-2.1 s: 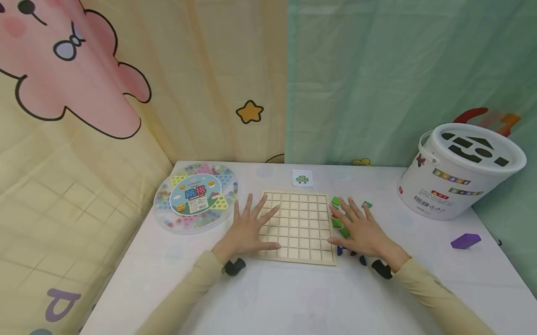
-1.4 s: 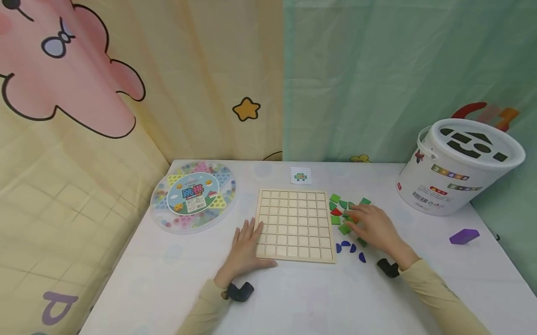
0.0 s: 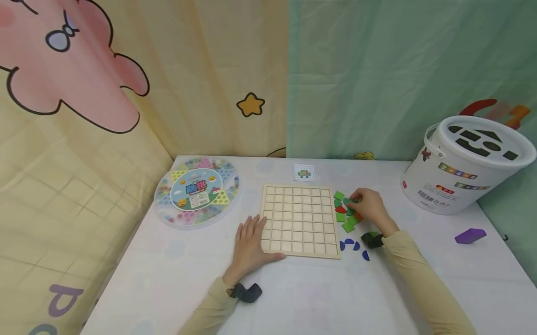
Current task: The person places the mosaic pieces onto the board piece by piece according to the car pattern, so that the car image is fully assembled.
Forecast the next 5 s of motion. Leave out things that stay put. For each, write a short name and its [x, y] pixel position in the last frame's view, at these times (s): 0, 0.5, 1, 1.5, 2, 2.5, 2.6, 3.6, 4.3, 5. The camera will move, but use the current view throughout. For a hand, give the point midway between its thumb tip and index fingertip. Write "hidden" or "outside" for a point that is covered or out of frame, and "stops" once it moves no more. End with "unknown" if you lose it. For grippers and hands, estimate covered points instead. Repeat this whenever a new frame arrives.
dark green quarter-circle tile: [347, 201] [346, 197] [318, 204] [296, 204] [288, 207] stops
right hand: [348, 203] [345, 197] [317, 207] [297, 205] [287, 206] stops

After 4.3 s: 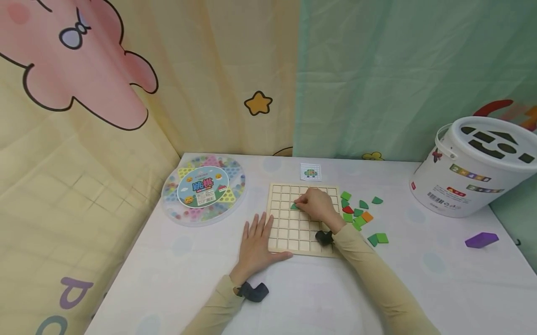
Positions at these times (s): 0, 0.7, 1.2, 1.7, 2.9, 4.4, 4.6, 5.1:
light green square tile: [346, 195] [346, 195] [346, 195] hidden [347, 194] [339, 192] [331, 195] [312, 198]
right hand: [293, 205] [296, 205] [306, 203] [340, 196] [348, 195] [336, 194] [328, 196] [311, 200]

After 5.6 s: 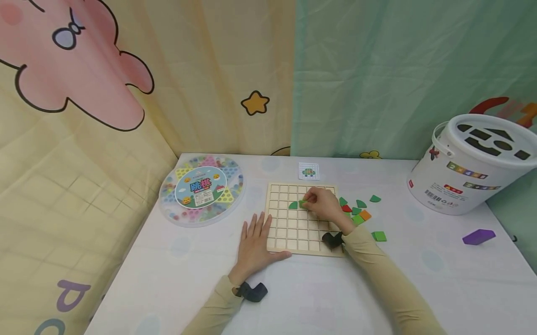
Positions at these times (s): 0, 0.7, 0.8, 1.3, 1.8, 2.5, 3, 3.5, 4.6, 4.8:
right hand: [303, 204] [302, 205] [302, 205] [302, 204] [302, 204] [304, 207] [316, 207] [358, 201] [362, 204] [362, 203]

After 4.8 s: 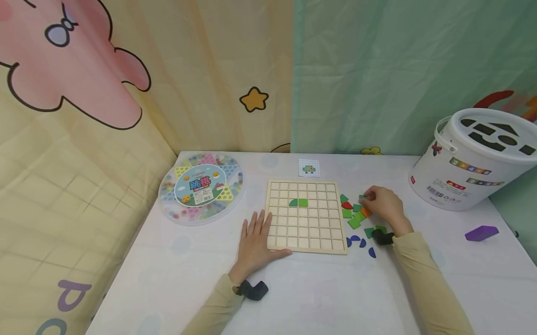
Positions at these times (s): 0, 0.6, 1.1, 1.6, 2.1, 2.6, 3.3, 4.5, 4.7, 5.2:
dark green quarter-circle tile: [362, 197] [363, 198] [351, 198] [323, 200] [312, 201] stops
right hand: [364, 200] [365, 201] [352, 201] [324, 203] [313, 203] [311, 203] [312, 204] [349, 199] [348, 200] [344, 197]

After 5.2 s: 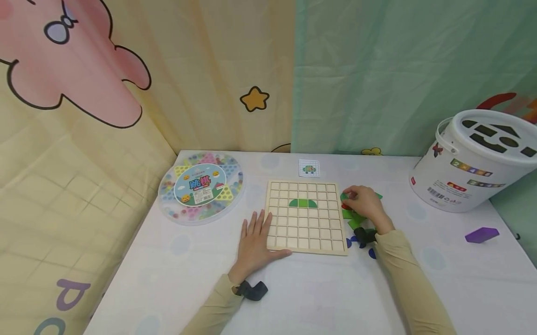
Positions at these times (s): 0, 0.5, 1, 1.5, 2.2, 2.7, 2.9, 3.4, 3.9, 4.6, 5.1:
dark green quarter-circle tile: [344, 197] [346, 196] [348, 197] [349, 197] [343, 195] [310, 207] [300, 209] [287, 210] [283, 212] stops
right hand: [344, 198] [346, 198] [348, 199] [348, 199] [342, 194] [307, 208] [298, 209] [286, 211] stops

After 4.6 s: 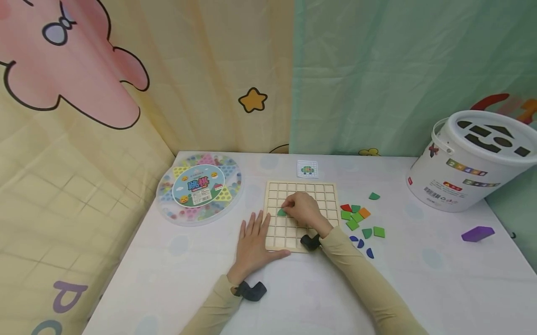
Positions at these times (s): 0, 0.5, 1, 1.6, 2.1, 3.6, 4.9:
light green square tile: [346, 215] [346, 215] [346, 215] [345, 215] [345, 214] [343, 208] [293, 212]
right hand: [281, 210] [281, 211] [284, 211] [327, 212] [344, 217] [341, 210] [294, 212]

